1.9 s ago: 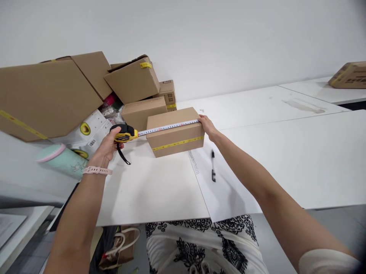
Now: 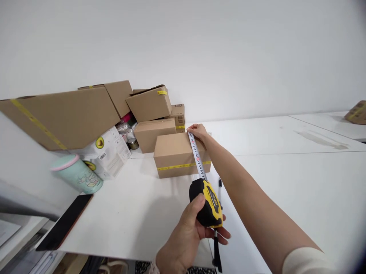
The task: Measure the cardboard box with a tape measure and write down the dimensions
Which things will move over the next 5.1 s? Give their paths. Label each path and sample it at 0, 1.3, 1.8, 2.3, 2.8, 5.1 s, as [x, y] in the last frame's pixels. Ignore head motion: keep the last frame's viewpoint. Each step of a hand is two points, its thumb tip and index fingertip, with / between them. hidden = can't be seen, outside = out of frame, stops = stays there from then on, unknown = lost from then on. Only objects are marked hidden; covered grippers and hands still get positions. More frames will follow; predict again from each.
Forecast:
yellow and black tape measure: [206, 202] [209, 193] [209, 195] [195, 195] [156, 181] hidden
left hand: [202, 192]/[216, 203] [209, 180]/[217, 190] [212, 186]/[216, 194] [205, 214]/[190, 180] [164, 192]/[154, 170] unknown
right hand: [188, 131]/[190, 131] [191, 133]/[191, 133] [192, 134]/[191, 133] [202, 104]/[201, 109] [217, 163]/[213, 157] [200, 152]/[193, 152]

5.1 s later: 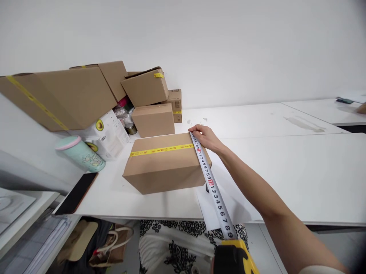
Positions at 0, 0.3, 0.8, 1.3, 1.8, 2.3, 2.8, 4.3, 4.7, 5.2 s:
yellow and black tape measure: hidden hidden hidden [228, 256] [180, 204] [155, 147] [156, 151] [177, 126] stops
black and clear pen: [207, 185] [207, 185] [207, 185] [207, 185] [207, 185] [207, 185] [208, 183] [206, 179] [214, 182] [218, 181]
right hand: [195, 133]/[188, 133] [195, 134]/[188, 134] [194, 134]/[187, 134] [233, 96]/[227, 92] [215, 161]/[214, 135] [209, 155]/[201, 145] [207, 171]/[206, 170] [194, 172]/[192, 172] [194, 176]/[197, 176] [196, 179]/[202, 182]

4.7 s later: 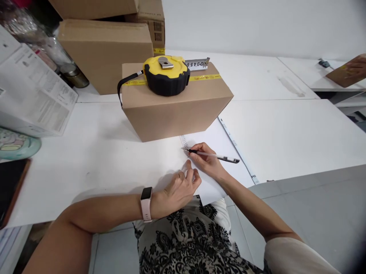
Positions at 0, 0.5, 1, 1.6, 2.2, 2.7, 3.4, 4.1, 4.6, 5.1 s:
right hand: [192, 153]/[193, 151] [192, 155]/[199, 158] [191, 156]/[198, 159] [192, 156]/[199, 159] [191, 155]/[199, 158] stops

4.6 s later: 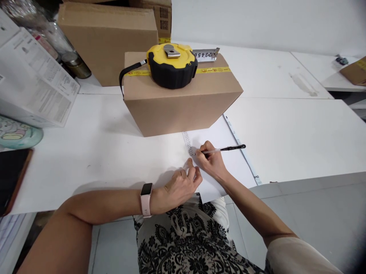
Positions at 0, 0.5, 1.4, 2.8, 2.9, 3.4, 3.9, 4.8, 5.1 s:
yellow and black tape measure: [172, 65] [172, 65] [172, 65] [172, 65] [172, 65] [171, 62] [149, 98] [123, 135] [117, 133]
black and clear pen: [220, 150] [221, 150] [221, 149] [204, 150] stops
left hand: [191, 180]/[196, 169] [192, 180]/[196, 168] [192, 180]/[196, 169] [155, 118]/[133, 76] [160, 94]/[130, 22] [185, 85]/[164, 38] [168, 124]/[121, 55] [131, 148]/[126, 117] [126, 145]/[130, 116]
right hand: [196, 152]/[203, 155] [197, 152]/[204, 155] [197, 151]/[204, 154] [246, 107]/[258, 77] [238, 77]/[243, 45] [209, 50]/[199, 52] [245, 69]/[240, 82] [229, 109]/[228, 104] [220, 109]/[218, 105]

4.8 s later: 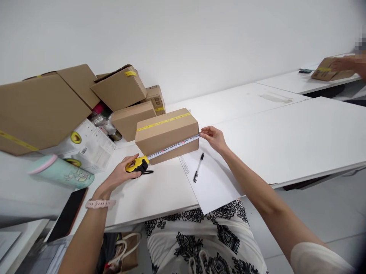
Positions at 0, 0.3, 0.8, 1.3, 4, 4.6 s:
small cardboard box with yellow tape stripe: [168, 136] [168, 136] [166, 135] [168, 134] [159, 132] [159, 132]
yellow and black tape measure: [138, 164] [135, 164] [133, 163] [120, 152] [168, 177] [190, 146]
left hand: [142, 171]/[140, 154] [139, 169]/[143, 153] [134, 166]/[144, 156] [121, 143]/[122, 145] [163, 159]/[173, 167] [183, 132]/[191, 137]
right hand: [199, 134]/[202, 131] [195, 136]/[196, 133] [195, 132]/[196, 131] [194, 120]/[195, 121] [163, 112]/[164, 111] [163, 117]/[160, 114]

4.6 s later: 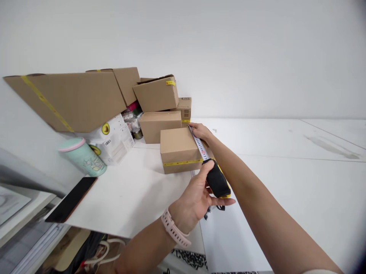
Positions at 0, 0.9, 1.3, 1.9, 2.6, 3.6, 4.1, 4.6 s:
small cardboard box with yellow tape stripe: [182, 151] [182, 151] [182, 151] [182, 151] [191, 149] [188, 156] stops
yellow and black tape measure: [217, 179] [218, 178] [220, 179] [220, 179] [160, 172] [190, 194] [182, 213] [183, 201]
left hand: [215, 161]/[221, 169] [216, 160]/[223, 169] [219, 160]/[223, 171] [220, 162]/[223, 174] [161, 171]/[160, 162] [192, 170]/[201, 181] [184, 182]/[195, 195] [183, 171]/[199, 189]

